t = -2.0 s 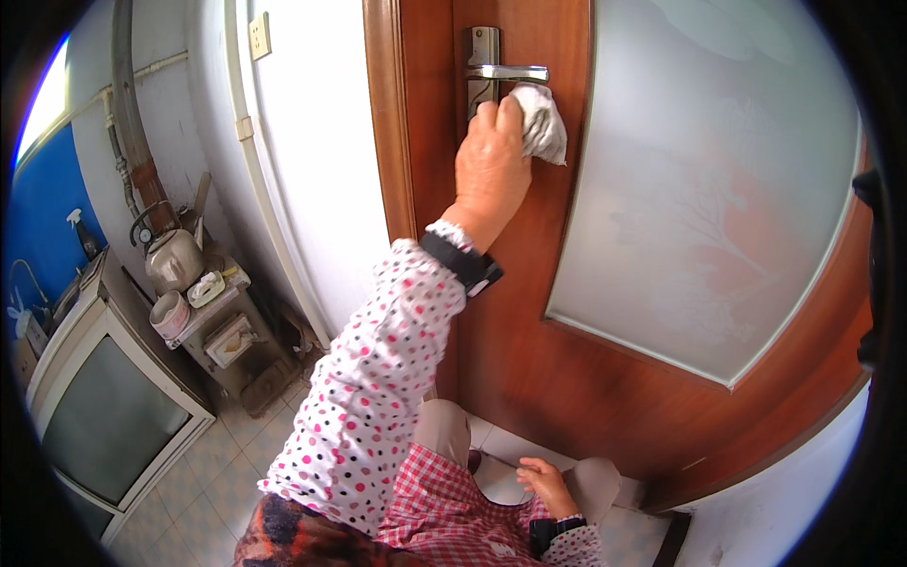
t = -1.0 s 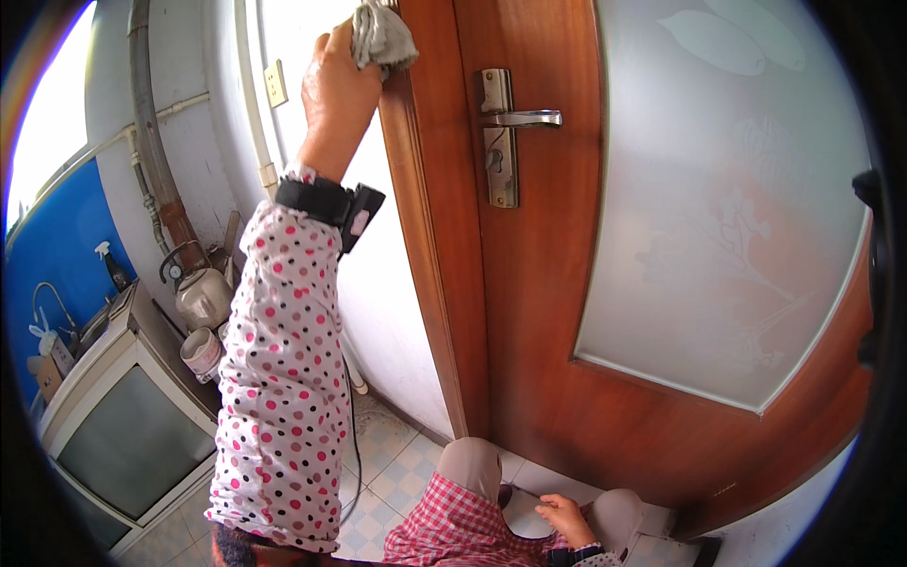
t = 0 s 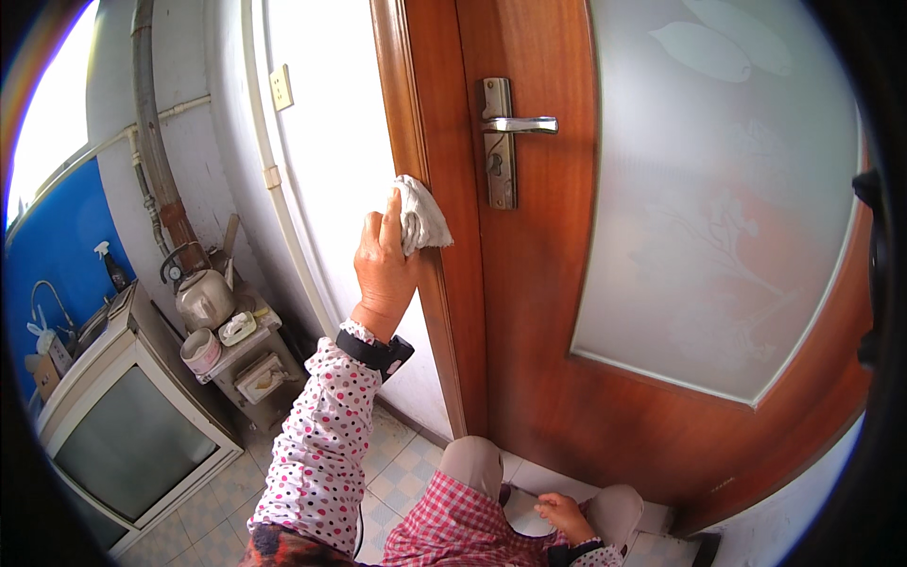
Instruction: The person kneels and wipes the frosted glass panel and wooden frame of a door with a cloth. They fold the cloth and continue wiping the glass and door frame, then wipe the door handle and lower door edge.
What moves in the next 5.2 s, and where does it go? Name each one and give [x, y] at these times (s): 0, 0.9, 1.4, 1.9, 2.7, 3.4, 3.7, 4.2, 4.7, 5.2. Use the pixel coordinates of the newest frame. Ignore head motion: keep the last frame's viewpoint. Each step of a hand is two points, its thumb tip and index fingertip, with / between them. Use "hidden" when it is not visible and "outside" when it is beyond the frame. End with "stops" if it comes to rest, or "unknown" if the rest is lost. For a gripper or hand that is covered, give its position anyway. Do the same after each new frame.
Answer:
white-grey cleaning cloth: [421, 215] [421, 31] [413, 45] [427, 158] [457, 303] [462, 399] [451, 444] [442, 454] [440, 443] [428, 263]
left hand: [402, 240]/[393, 185] outside [383, 50]/[407, 12] [403, 146]/[439, 113] [424, 316]/[458, 281] [448, 411]/[469, 391] [446, 448]/[452, 428] [427, 464]/[444, 439] [433, 450]/[443, 424] [425, 287]/[399, 248]

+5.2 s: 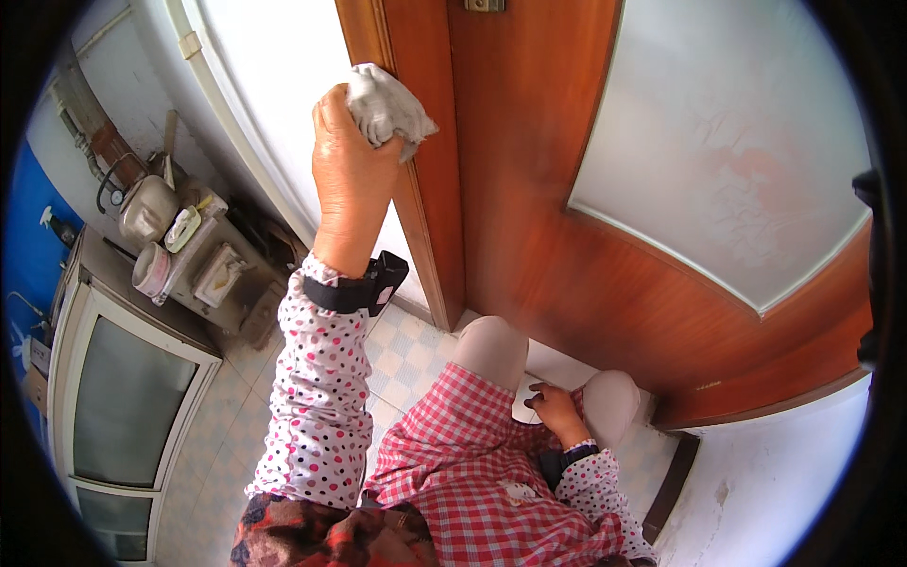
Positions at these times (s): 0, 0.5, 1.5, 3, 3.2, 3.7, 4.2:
white-grey cleaning cloth: [388, 109] [412, 204] [442, 299] [451, 338] [449, 328] [430, 244] [408, 6]
left hand: [385, 139]/[350, 94] [404, 228]/[384, 189] [446, 315]/[421, 294] [459, 341]/[452, 341] [453, 326]/[452, 327] [434, 255]/[413, 229] [392, 32]/outside
right hand: [526, 402]/[532, 389] [518, 409]/[523, 394] [528, 410]/[528, 401] [637, 417]/[646, 404] [627, 408]/[635, 398] [617, 404]/[624, 394] [623, 409]/[627, 401]

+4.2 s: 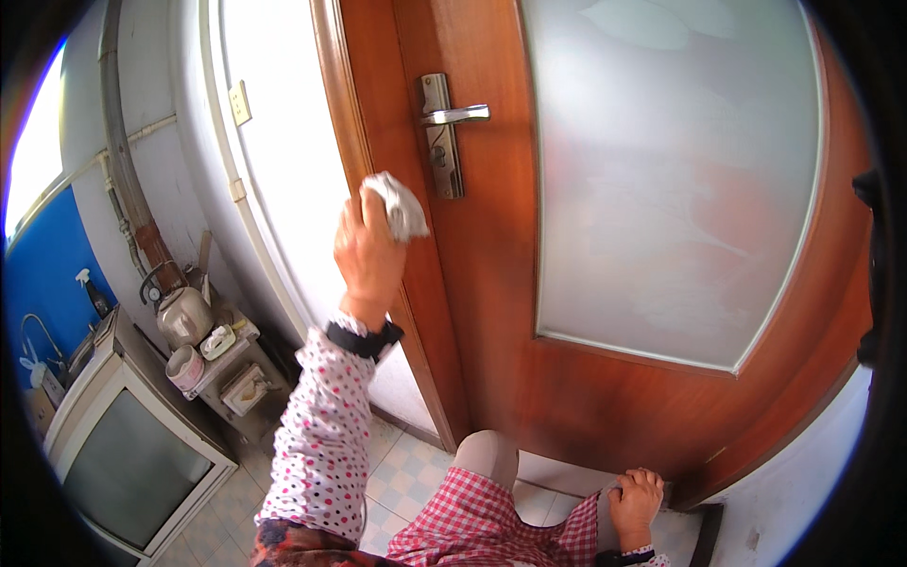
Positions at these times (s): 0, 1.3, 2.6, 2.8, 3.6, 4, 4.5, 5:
white-grey cleaning cloth: [397, 207] [411, 206] [403, 219] [414, 265] [443, 377] [446, 398] [444, 418] [447, 371]
left hand: [388, 225]/[373, 189] [420, 221]/[426, 187] [369, 209]/[405, 174] [392, 268]/[418, 237] [457, 391]/[461, 368] [456, 413]/[463, 394] [454, 438]/[458, 425] [438, 368]/[451, 350]

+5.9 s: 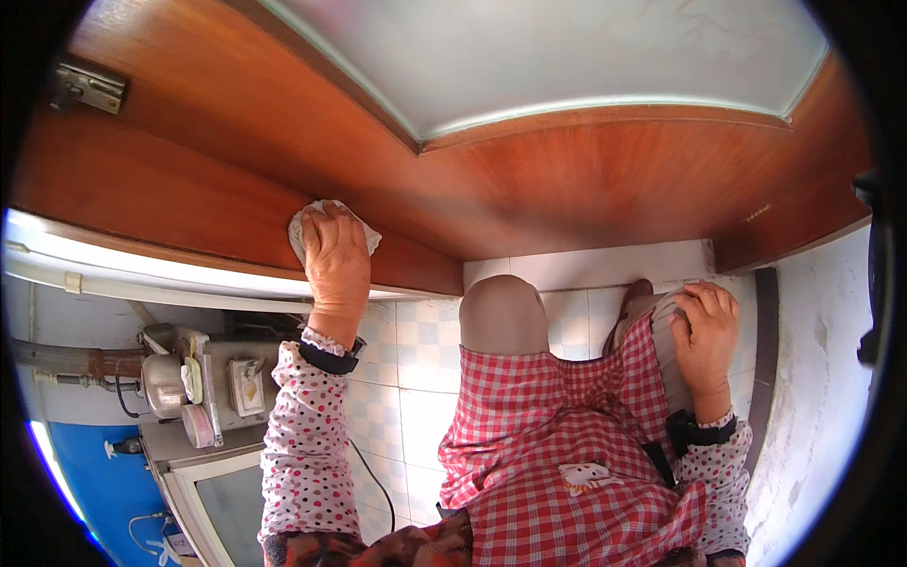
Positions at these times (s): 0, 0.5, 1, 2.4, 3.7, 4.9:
white-grey cleaning cloth: [332, 227] [388, 250] [420, 266] [452, 294] [256, 232] [568, 296]
left hand: [348, 236]/[337, 208] [404, 260]/[399, 237] [437, 278]/[435, 262] [471, 317]/[466, 308] [245, 247]/[242, 205] [545, 296]/[572, 263]
right hand: [680, 318]/[682, 300] [681, 318]/[683, 301] [676, 320]/[678, 300] [672, 315]/[675, 297] [677, 312]/[680, 300] [644, 326]/[655, 300]

